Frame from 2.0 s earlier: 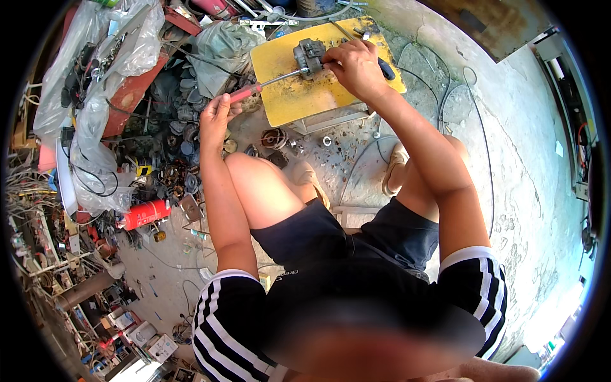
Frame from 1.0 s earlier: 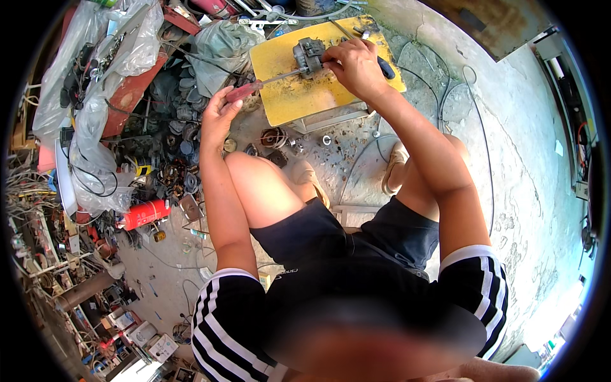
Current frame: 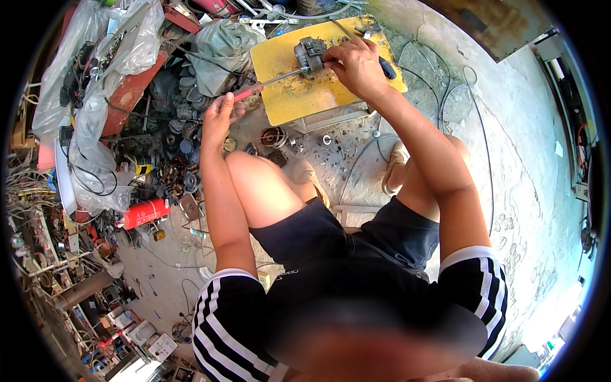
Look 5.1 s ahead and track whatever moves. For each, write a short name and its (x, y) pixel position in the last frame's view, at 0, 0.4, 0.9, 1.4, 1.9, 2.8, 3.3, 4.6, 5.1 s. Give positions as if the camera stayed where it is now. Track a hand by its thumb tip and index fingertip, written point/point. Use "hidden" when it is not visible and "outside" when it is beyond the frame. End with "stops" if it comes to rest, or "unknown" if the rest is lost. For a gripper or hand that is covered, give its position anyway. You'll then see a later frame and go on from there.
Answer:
red-handled screwdriver: (261, 85) (261, 86) (261, 86) (261, 87) (262, 88) (236, 76) (286, 61) hidden hidden
left hand: (233, 95)/(236, 97) (232, 95)/(234, 96) (236, 93)/(238, 93) (236, 95)/(238, 96) (238, 94)/(241, 93) (215, 87)/(229, 98) (276, 77)/(265, 72) (307, 68)/(300, 45) (309, 65)/(293, 38)

